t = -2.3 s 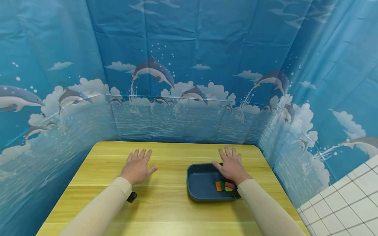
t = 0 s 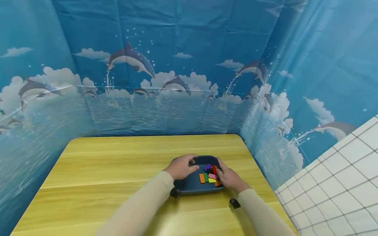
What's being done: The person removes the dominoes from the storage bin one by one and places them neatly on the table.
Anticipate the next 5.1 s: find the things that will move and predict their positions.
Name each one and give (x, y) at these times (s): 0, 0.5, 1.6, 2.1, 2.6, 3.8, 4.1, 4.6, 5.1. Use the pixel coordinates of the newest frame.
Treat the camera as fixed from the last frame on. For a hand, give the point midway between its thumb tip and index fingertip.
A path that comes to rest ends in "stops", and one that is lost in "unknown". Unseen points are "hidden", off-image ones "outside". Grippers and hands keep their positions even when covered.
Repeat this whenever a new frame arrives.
orange domino: (202, 178) (202, 178) (203, 179) (201, 178) (201, 177) (162, 150) (146, 156) (143, 165) (145, 166)
left hand: (205, 161) (212, 170) (210, 180) (209, 180) (209, 179) (171, 150) (154, 155) (150, 164) (151, 164)

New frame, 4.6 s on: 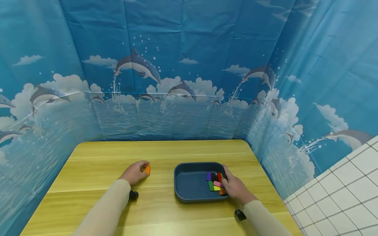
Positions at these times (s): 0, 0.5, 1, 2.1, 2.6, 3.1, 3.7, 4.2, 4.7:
left hand: (155, 169) (156, 170) (157, 167) (214, 168) (215, 173) (214, 178) (215, 180) stops

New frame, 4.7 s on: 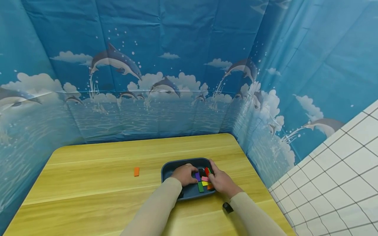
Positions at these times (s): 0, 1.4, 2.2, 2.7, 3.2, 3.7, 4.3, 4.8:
purple domino: (197, 176) (197, 169) (157, 161) (133, 167) (126, 172) (130, 171) stops
left hand: (204, 177) (203, 170) (164, 160) (140, 166) (133, 171) (137, 170) (137, 170) (142, 158)

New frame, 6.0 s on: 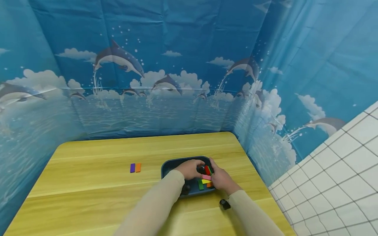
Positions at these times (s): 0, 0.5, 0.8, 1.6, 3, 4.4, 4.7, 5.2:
red domino: (207, 170) (207, 170) (208, 170) (207, 169) (195, 161) (122, 165) (121, 167) (124, 167)
left hand: (211, 171) (215, 172) (214, 170) (214, 171) (203, 161) (131, 164) (130, 167) (133, 166)

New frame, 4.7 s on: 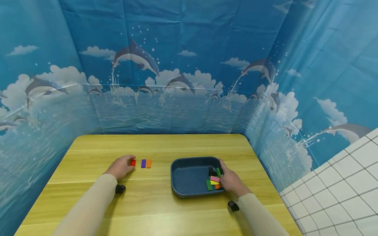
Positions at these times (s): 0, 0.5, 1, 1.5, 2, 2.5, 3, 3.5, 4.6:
left hand: (142, 163) (144, 163) (144, 162) (145, 162) (145, 163) (145, 160) (174, 148) (214, 164) (225, 173)

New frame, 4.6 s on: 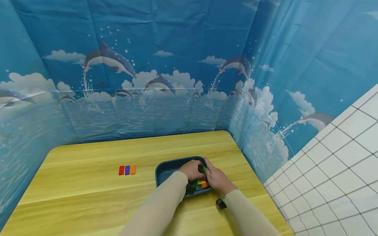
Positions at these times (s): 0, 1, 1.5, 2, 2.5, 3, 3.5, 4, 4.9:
pink domino: hidden (199, 181) (191, 176) (187, 174) (180, 169) (163, 163) (127, 158) (107, 170) (113, 169)
left hand: (210, 171) (207, 176) (199, 176) (196, 174) (189, 167) (172, 159) (135, 156) (115, 168) (121, 168)

